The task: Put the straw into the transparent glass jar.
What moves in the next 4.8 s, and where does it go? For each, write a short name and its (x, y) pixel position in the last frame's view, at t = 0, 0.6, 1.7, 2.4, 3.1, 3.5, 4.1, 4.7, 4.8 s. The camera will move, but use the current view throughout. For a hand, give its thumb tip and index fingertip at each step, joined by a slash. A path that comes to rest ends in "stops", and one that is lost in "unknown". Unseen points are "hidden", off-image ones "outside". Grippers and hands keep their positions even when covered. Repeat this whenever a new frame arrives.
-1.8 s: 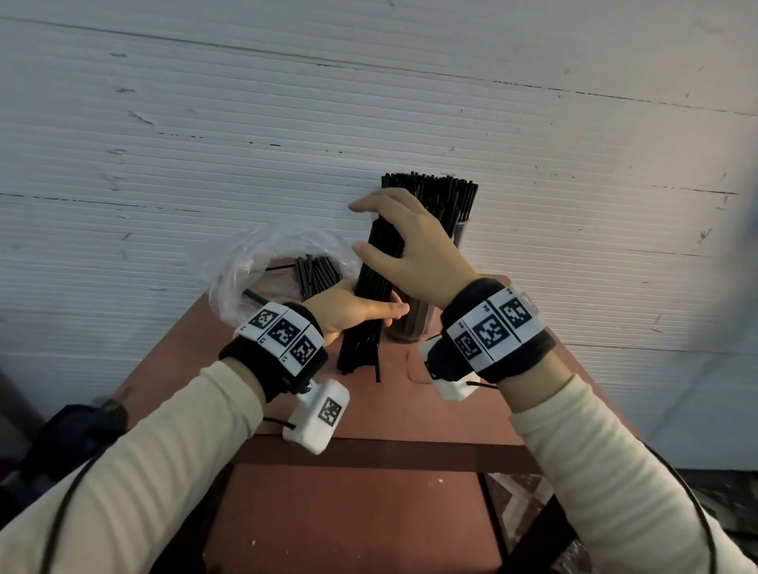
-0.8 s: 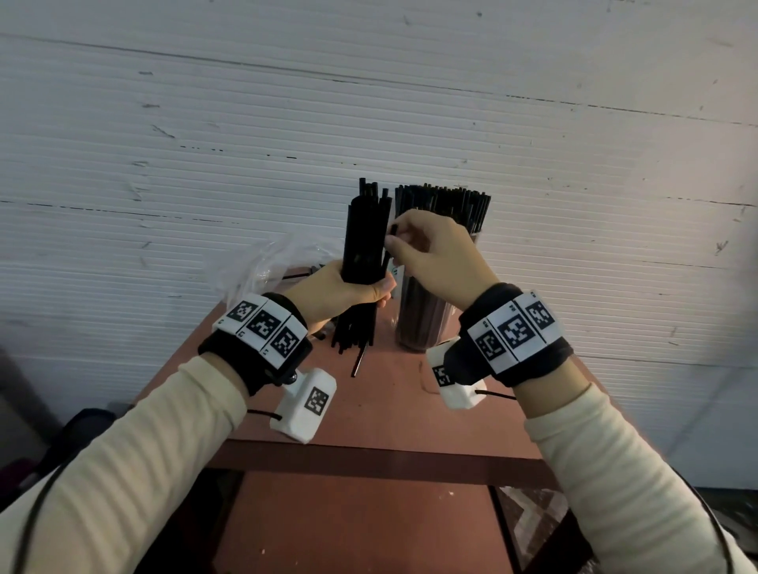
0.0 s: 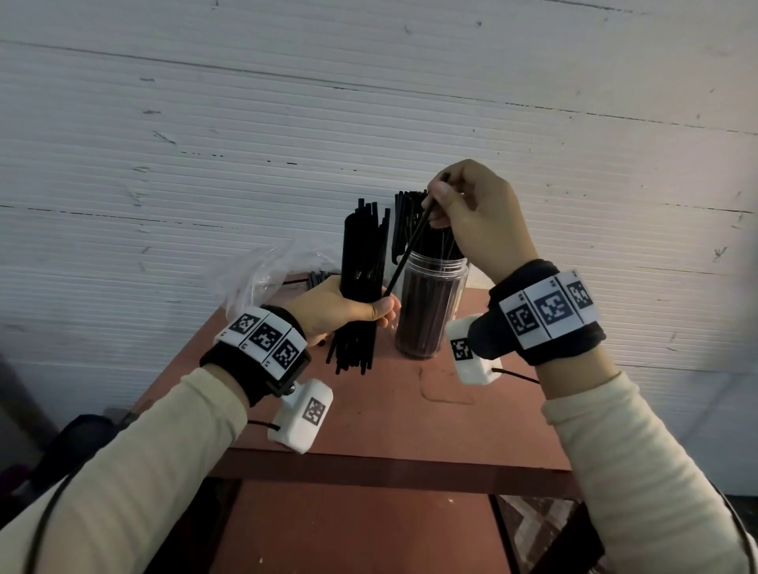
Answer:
bundle of black straws: (360, 286) (378, 294) (421, 298) (501, 167) (462, 201) (446, 222) (431, 274) hidden hidden
left hand: (391, 306)/(396, 309) (411, 311)/(400, 313) (452, 330)/(446, 323) (464, 283)/(424, 224) (461, 281)/(431, 233) (457, 282)/(439, 234) (455, 279)/(432, 236) (328, 240)/(348, 218) (306, 239)/(322, 222)
right hand: (439, 186)/(433, 191) (379, 214)/(380, 178) (391, 301)/(409, 290) (491, 134)/(497, 142) (439, 192)/(449, 197) (436, 186)/(475, 125) (418, 221)/(411, 198) (372, 241)/(360, 236) (343, 270)/(333, 268)

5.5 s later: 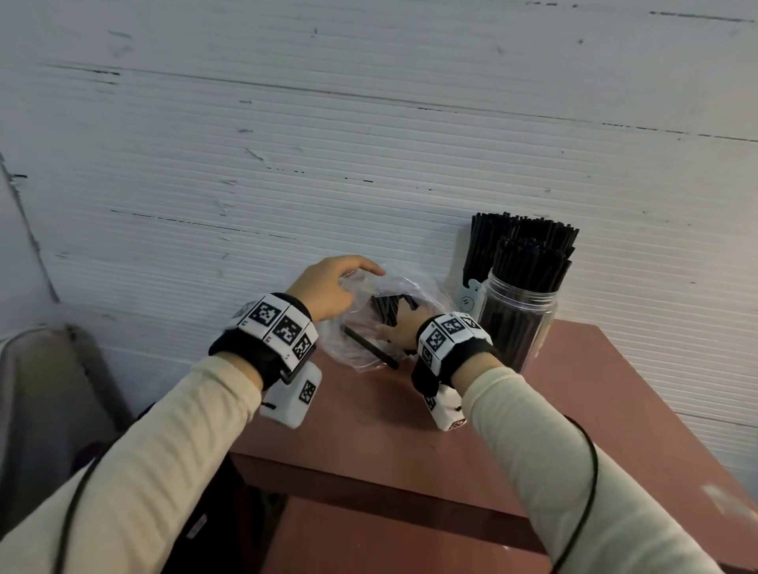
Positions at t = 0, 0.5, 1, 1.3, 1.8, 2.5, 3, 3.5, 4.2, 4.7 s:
bundle of black straws: hidden (386, 311) (383, 310) (391, 310) (453, 312) (514, 292) (487, 350) (513, 332) (635, 187) (603, 198)
transparent glass jar: (512, 325) (512, 325) (512, 325) (512, 325) (512, 325) (512, 325) (512, 325) (512, 325) (510, 339) (511, 342)
clear plastic bag: (381, 317) (379, 317) (382, 314) (377, 315) (361, 311) stops
left hand: (339, 296)/(385, 274) (346, 294)/(382, 264) (355, 295)/(386, 263) (357, 294)/(382, 268) (435, 345)/(446, 266) (551, 305)/(535, 313) (529, 372)/(516, 366) (546, 351)/(539, 362) (561, 315)/(495, 226) (566, 310)/(544, 282)
right hand: (377, 326)/(407, 299) (384, 340)/(378, 327) (387, 327)/(369, 315) (406, 331)/(387, 320) (476, 342)/(451, 327) (533, 216)/(523, 192) (482, 295)/(475, 284) (489, 332)/(498, 270) (613, 156)/(621, 168) (583, 178)/(593, 182)

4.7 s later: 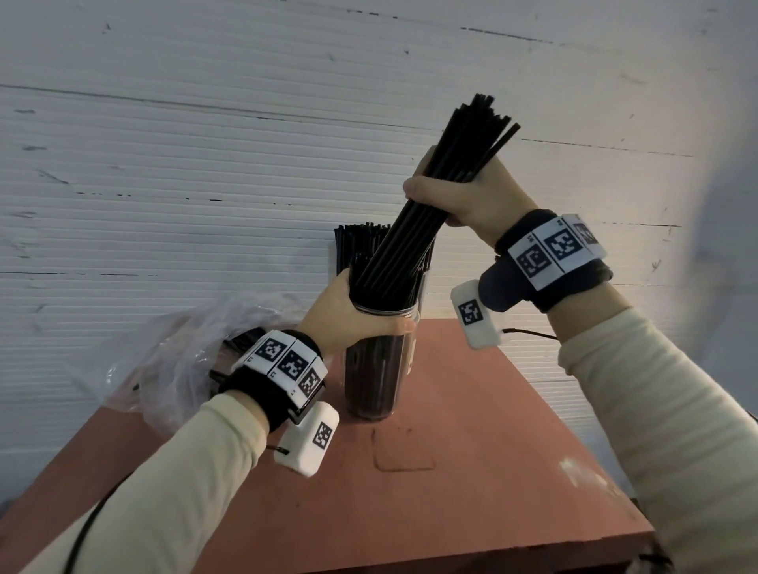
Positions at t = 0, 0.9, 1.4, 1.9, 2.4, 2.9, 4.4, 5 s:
bundle of black straws: (426, 206) (403, 244) (382, 259) (382, 265) (370, 279) (372, 328) hidden hidden
transparent glass jar: (378, 361) (376, 364) (373, 364) (373, 363) (373, 363) (372, 366) (388, 352) (388, 337)
clear plastic bag: (189, 359) (189, 359) (189, 359) (189, 359) (189, 359) (189, 359) (189, 359) (231, 372)
left hand: (417, 322)/(400, 293) (409, 332)/(366, 277) (396, 336)/(361, 285) (394, 338)/(362, 285) (397, 335)/(361, 284) (395, 336)/(361, 287) (406, 344)/(363, 284) (233, 343)/(245, 305)
right hand: (404, 187)/(414, 190) (373, 231)/(396, 242) (341, 253)/(364, 263) (384, 196)/(383, 168) (377, 246)/(380, 189) (366, 259)/(353, 246) (400, 273)/(398, 235) (259, 355)/(256, 357)

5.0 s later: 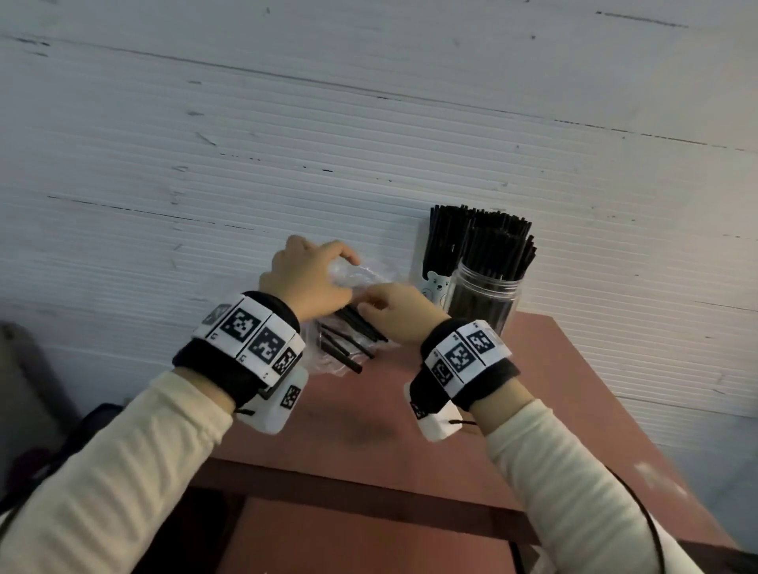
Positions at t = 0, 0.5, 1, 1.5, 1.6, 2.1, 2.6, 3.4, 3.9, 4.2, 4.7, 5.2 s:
bundle of black straws: (353, 329) (343, 313) (336, 308) (341, 314) (341, 314) (339, 311) (339, 308) (338, 304) (326, 318) (328, 315) (339, 309) (398, 320)
clear plastic bag: (341, 315) (333, 308) (334, 300) (340, 304) (340, 304) (343, 301) (339, 299) (341, 300) (341, 302) (338, 302) (340, 304) (331, 299)
left hand: (343, 293)/(355, 262) (303, 302)/(338, 264) (297, 281)/(321, 254) (320, 288)/(342, 257) (318, 289)/(340, 258) (319, 289)/(336, 254) (316, 290)/(332, 252) (316, 294)/(331, 254) (315, 297)/(333, 257) (316, 298)/(329, 257) (315, 300)/(332, 260) (392, 359)/(408, 272)
right hand: (361, 307)/(355, 310) (339, 331)/(357, 309) (351, 322)/(349, 316) (361, 334)/(341, 322) (361, 333)/(342, 327) (363, 327)/(346, 323) (361, 324)/(346, 319) (356, 319)/(340, 313) (330, 345)/(322, 320) (346, 331)/(322, 315) (357, 326)/(334, 314) (416, 340)/(386, 326)

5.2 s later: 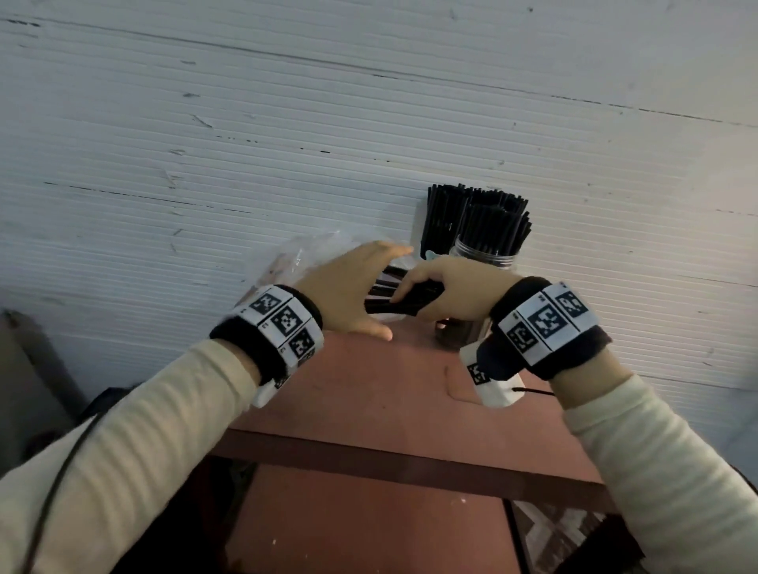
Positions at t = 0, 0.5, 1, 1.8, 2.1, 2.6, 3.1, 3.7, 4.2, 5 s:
bundle of black straws: (400, 295) (439, 237) (437, 302) (477, 294) (543, 221) (585, 153) (565, 164) (568, 173) (550, 178) (523, 216)
transparent glass jar: (474, 293) (474, 293) (474, 293) (474, 293) (474, 293) (475, 300) (476, 310) stops
left hand: (395, 334)/(409, 249) (462, 252)/(444, 270) (472, 318)/(463, 321) (506, 339)/(486, 349) (546, 295)/(519, 266) (511, 275)/(473, 205) (518, 269)/(499, 238) (501, 254)/(494, 233) (495, 257)/(490, 234) (504, 280)/(471, 244)
right hand: (418, 314)/(388, 302) (455, 207)/(446, 181) (428, 248)/(422, 243) (437, 293)/(443, 285) (502, 213)/(510, 230) (556, 130)/(564, 146) (535, 150)/(546, 161) (536, 163)/(544, 180) (510, 175)/(521, 187) (537, 146)/(578, 95)

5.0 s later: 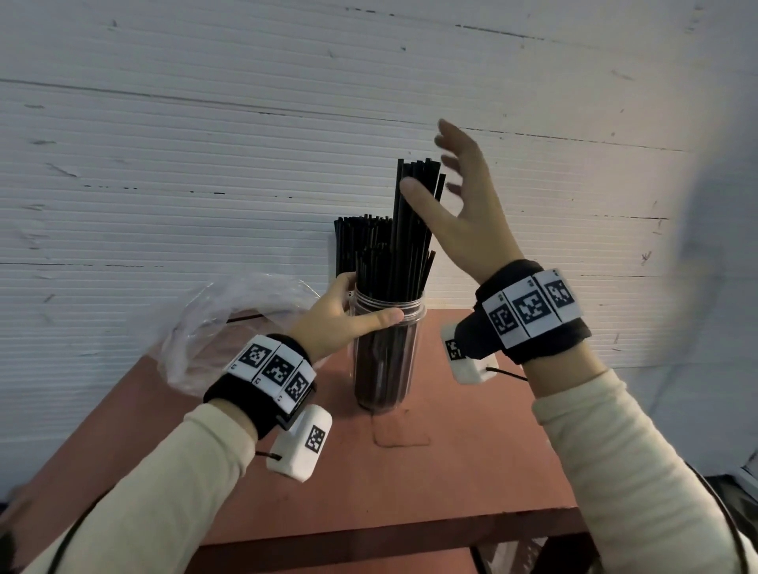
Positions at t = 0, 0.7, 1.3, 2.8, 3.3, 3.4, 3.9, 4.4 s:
bundle of black straws: (412, 249) (396, 309) hidden hidden hidden hidden hidden hidden
transparent glass jar: (385, 353) (383, 354) (388, 337) (382, 317) stops
clear plastic bag: (235, 331) (235, 331) (235, 331) (244, 325) (233, 266) (230, 262) (240, 269) (223, 272)
left hand: (405, 315)/(376, 278) (398, 306)/(367, 272) (397, 290)/(374, 261) (208, 295)/(238, 264) (220, 250)/(198, 233) (200, 240)/(195, 237) (176, 252)/(202, 256) (168, 249)/(178, 238)
right hand: (410, 180)/(441, 129) (392, 237)/(384, 222) (391, 263)/(396, 224) (254, 338)/(273, 326) (285, 292)/(284, 221) (289, 292)/(266, 223) (250, 279)/(284, 251) (242, 294)/(263, 246)

